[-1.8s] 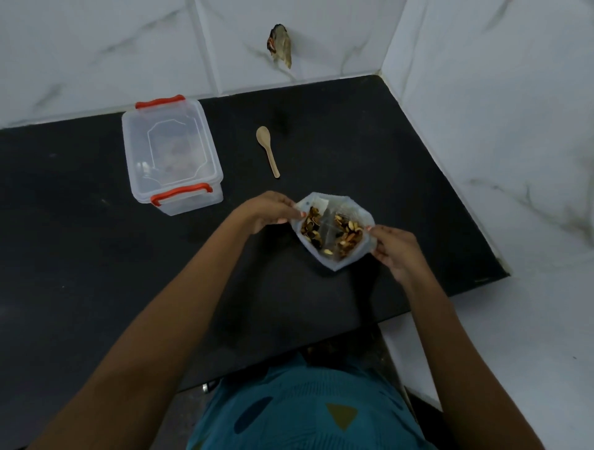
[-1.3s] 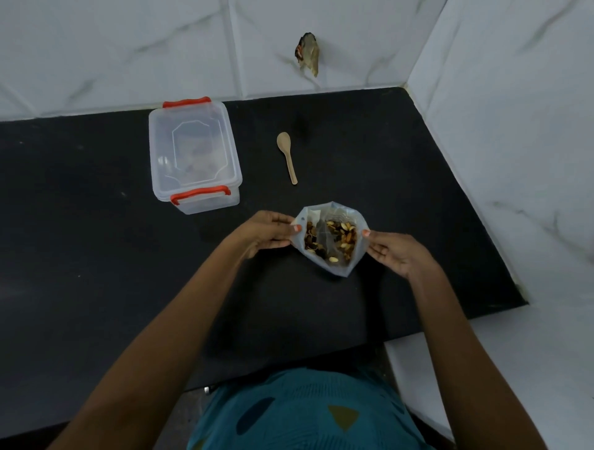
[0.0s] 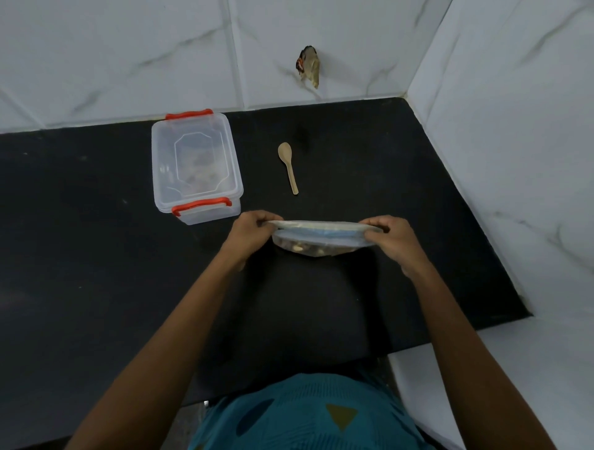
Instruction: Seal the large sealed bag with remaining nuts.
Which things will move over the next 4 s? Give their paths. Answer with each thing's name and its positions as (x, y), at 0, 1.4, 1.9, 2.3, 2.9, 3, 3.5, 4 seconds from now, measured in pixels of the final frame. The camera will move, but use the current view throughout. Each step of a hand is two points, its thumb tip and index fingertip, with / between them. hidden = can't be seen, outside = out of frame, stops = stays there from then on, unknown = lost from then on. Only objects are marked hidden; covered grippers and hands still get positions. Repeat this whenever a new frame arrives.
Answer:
clear zip bag of nuts with blue seal: (323, 238) (328, 235) (329, 237) (327, 236) (328, 234) (328, 234) (329, 233) (333, 228)
left hand: (274, 223)/(283, 217) (272, 228)/(280, 225) (288, 238)/(290, 232) (273, 214)/(279, 212) (277, 212)/(273, 209) (276, 212)/(274, 209) (276, 215)/(278, 209) (275, 223)/(286, 213)
right hand: (365, 232)/(356, 222) (372, 228)/(368, 228) (363, 236)/(365, 230) (383, 227)/(380, 223) (386, 222)/(385, 215) (384, 223)/(383, 216) (389, 216)/(387, 209) (388, 218)/(385, 216)

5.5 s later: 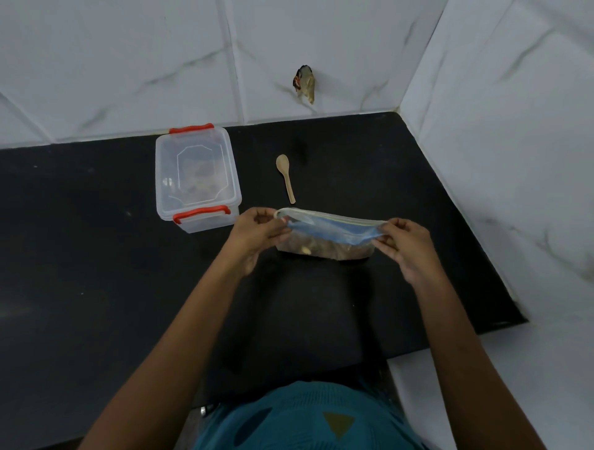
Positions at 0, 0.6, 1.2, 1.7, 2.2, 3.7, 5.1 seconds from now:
clear zip bag of nuts with blue seal: (328, 236) (326, 234) (332, 236) (335, 247) (334, 246) (324, 236) (326, 232)
left hand: (285, 220)/(280, 212) (279, 216)/(270, 212) (274, 197)/(269, 198) (276, 215)/(285, 218) (288, 223)/(291, 218) (283, 198)/(281, 219) (275, 198)/(273, 191)
right hand: (376, 224)/(380, 220) (378, 224)/(383, 219) (391, 214)/(399, 209) (395, 222)/(388, 230) (365, 224)/(358, 240) (374, 233)/(365, 221) (384, 213)/(389, 208)

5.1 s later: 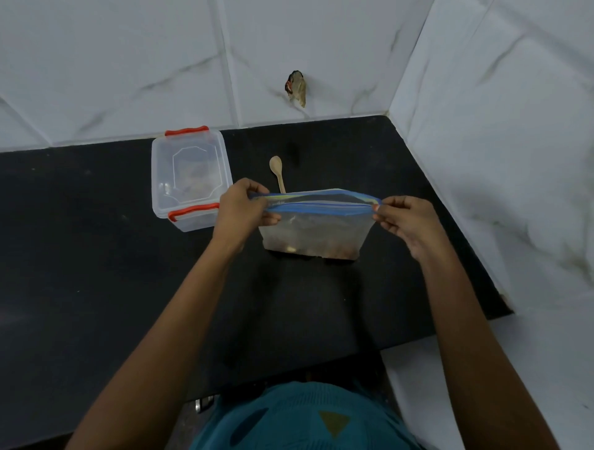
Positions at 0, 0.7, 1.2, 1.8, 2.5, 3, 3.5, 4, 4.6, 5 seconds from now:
left hand: (267, 194)/(265, 187) (260, 186)/(255, 186) (253, 202)/(256, 189) (253, 181)/(255, 179) (258, 184)/(250, 165) (368, 189)/(364, 173) (367, 189)/(367, 182) (346, 193)/(344, 183) (340, 196)/(341, 180) (319, 191)/(320, 181)
right hand: (371, 207)/(376, 202) (379, 192)/(383, 193) (374, 205)/(377, 192) (384, 185)/(379, 180) (385, 184)/(378, 180) (384, 192)/(381, 185) (376, 194)/(374, 185) (379, 197)/(378, 186) (366, 195)/(365, 179) (347, 197)/(345, 182)

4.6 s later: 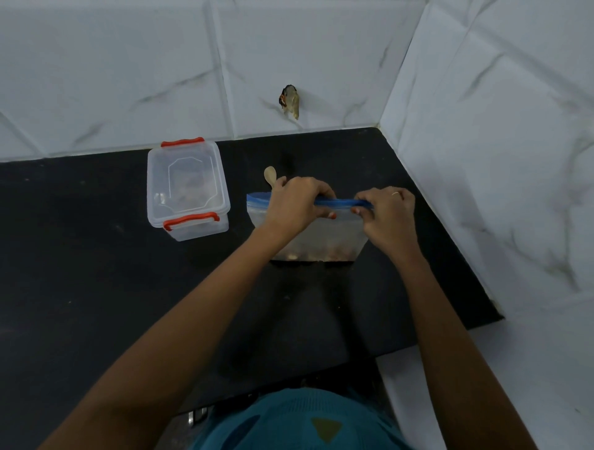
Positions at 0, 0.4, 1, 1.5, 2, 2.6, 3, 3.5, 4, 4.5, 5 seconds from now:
clear zip bag of nuts with blue seal: (317, 231) (315, 231) (309, 231) (310, 229) (305, 232) (302, 232) (302, 233) (304, 230) stops
left hand: (333, 205)/(333, 189) (313, 200)/(313, 191) (284, 202)/(284, 191) (268, 202)/(267, 187) (266, 204)/(265, 195) (256, 197)/(259, 185) (266, 202)/(265, 191) (265, 197)/(266, 190) (272, 199)/(272, 188) (288, 195)/(286, 184) (298, 197)/(297, 188)
right hand: (358, 204)/(357, 188) (340, 206)/(337, 191) (326, 204)/(322, 192) (313, 199)/(308, 194) (278, 200)/(276, 190) (273, 193)/(269, 186) (276, 194)/(271, 187) (285, 193)/(282, 183) (302, 195)/(300, 184) (304, 206)/(306, 187) (322, 200)/(320, 191)

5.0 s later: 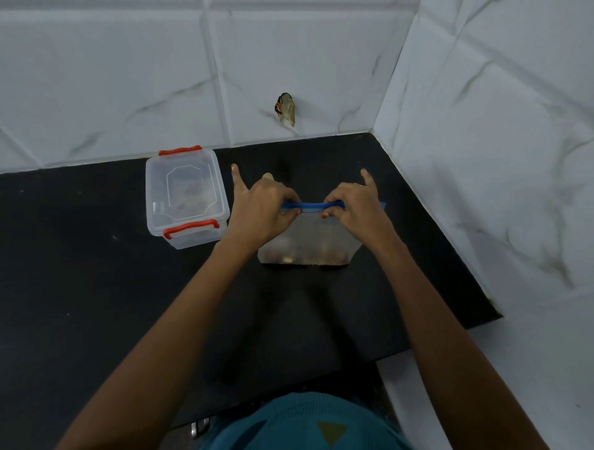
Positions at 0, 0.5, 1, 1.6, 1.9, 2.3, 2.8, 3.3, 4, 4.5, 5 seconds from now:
clear zip bag of nuts with blue seal: (308, 236) (309, 233) (308, 232) (309, 236) (309, 244) (305, 251) (309, 253) (303, 254) (306, 254) (302, 259) (307, 261)
left hand: (298, 203)/(297, 194) (290, 199)/(290, 189) (287, 197)/(289, 189) (300, 204)/(295, 200) (304, 215)/(297, 226) (303, 227)/(296, 236) (300, 232)/(298, 228) (299, 232)/(302, 228) (287, 234)/(292, 231) (289, 241)/(294, 232) (289, 243)/(293, 238)
right hand: (322, 205)/(320, 196) (353, 209)/(352, 195) (366, 206)/(368, 193) (357, 211)/(358, 199) (354, 225)/(349, 224) (322, 238)/(315, 229) (322, 238)/(315, 231) (317, 247)/(314, 234) (319, 237)/(312, 236) (320, 253)/(313, 238) (321, 245)/(314, 244)

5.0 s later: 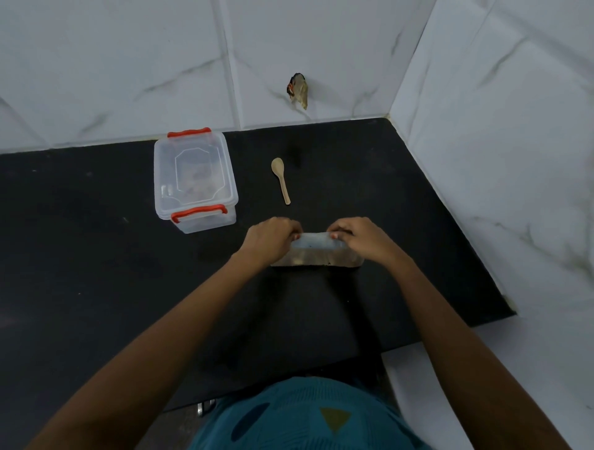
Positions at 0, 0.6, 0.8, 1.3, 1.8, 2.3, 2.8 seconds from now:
clear zip bag of nuts with blue seal: (316, 250) (311, 257) (312, 258) (309, 259) (313, 267) (329, 192) (337, 167)
left hand: (298, 230)/(302, 226) (303, 240)/(301, 237) (293, 255)/(297, 242) (291, 245)/(288, 242) (290, 248)/(266, 255) (315, 168)/(300, 167) (333, 146)/(319, 138)
right hand: (331, 234)/(323, 233) (327, 254)/(325, 244) (329, 251)/(326, 246) (328, 248)/(329, 246) (326, 262)/(335, 259) (340, 198)/(344, 201) (342, 168)/(342, 174)

